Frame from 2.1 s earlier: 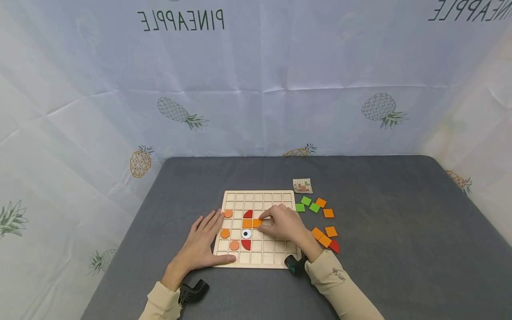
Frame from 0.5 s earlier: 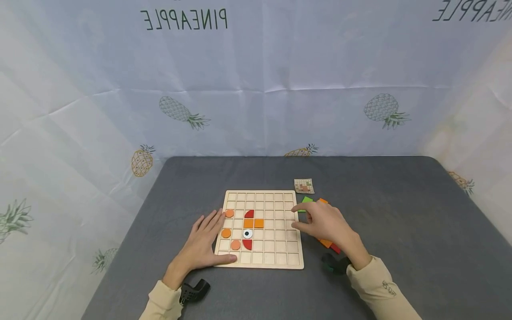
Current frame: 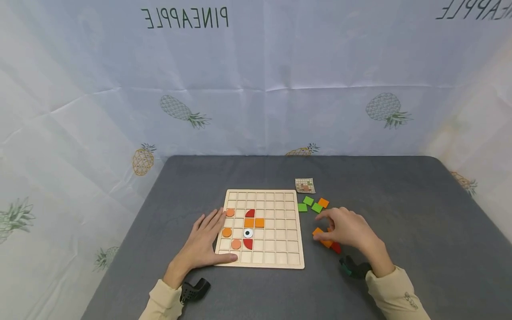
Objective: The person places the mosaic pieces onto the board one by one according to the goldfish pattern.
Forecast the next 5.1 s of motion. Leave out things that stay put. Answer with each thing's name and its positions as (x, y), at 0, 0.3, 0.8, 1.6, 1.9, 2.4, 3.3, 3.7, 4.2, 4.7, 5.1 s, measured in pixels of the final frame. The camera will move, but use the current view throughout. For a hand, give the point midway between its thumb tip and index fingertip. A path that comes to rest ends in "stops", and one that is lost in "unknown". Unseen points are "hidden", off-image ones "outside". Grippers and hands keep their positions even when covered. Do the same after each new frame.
orange square tile: (318, 232) (318, 232) (318, 233) (317, 226) (316, 226) (311, 225) (279, 214) (271, 215) (267, 219) (265, 225) (261, 232)
right hand: (316, 234) (318, 239) (321, 241) (317, 232) (316, 231) (311, 230) (279, 219) (270, 221) (267, 225) (264, 230) (259, 236)

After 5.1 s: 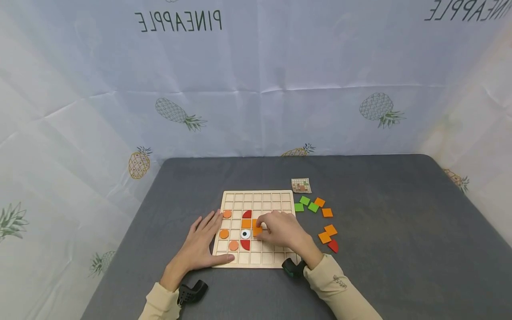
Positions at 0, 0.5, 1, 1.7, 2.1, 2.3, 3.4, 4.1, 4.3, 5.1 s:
right hand: (256, 236) (255, 238) (255, 238) (257, 239) (257, 239) (257, 238) (300, 230) (319, 241) stops

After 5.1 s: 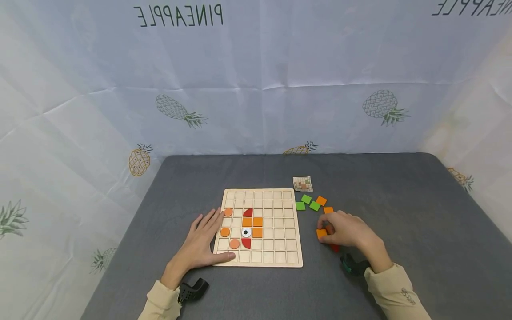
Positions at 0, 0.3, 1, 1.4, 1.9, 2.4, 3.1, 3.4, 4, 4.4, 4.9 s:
orange square tile: (322, 234) (321, 234) (318, 233) (316, 233) (304, 228) (287, 224) (262, 234) (258, 239) (256, 242) stops
right hand: (321, 242) (322, 243) (319, 241) (315, 241) (303, 235) (287, 229) (259, 240) (255, 246) (253, 248) (253, 250) (257, 251)

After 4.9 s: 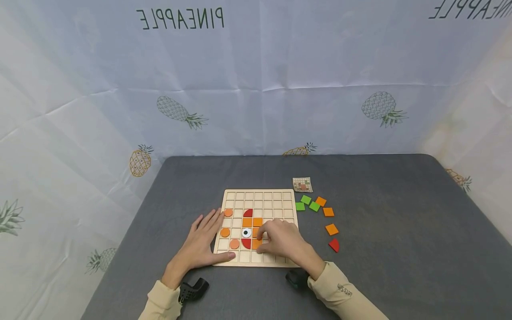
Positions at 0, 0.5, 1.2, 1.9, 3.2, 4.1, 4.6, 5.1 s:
orange square tile: (328, 211) (328, 211) (328, 211) (328, 211) (328, 209) (302, 202) (285, 206) (272, 216)
right hand: (257, 251) (260, 245) (287, 216) (325, 208) (330, 214) (303, 207) (285, 210) (270, 221)

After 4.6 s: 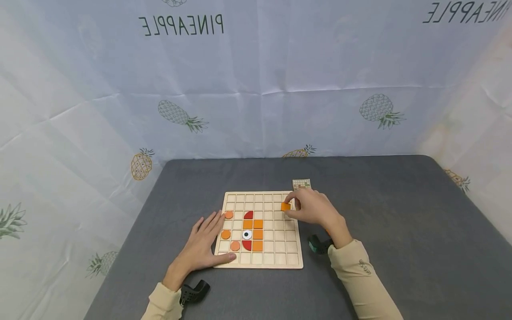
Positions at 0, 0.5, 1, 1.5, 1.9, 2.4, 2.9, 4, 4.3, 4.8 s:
orange square tile: (286, 207) (272, 217) (267, 224) stops
right hand: (285, 211) (270, 222) (266, 228) (266, 228) (266, 227) (268, 228) (270, 227) (316, 224) (328, 229) (332, 235)

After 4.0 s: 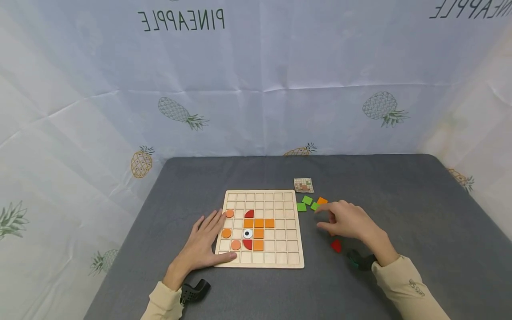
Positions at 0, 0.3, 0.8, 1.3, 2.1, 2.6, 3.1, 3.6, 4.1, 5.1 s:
orange square tile: (334, 230) (334, 230) (333, 229) (332, 228) (330, 225) (323, 225) (314, 226) (304, 226) (291, 226) (271, 235)
right hand: (318, 224) (330, 229) (334, 235) (332, 233) (331, 231) (324, 230) (314, 231) (305, 232) (293, 231) (269, 240)

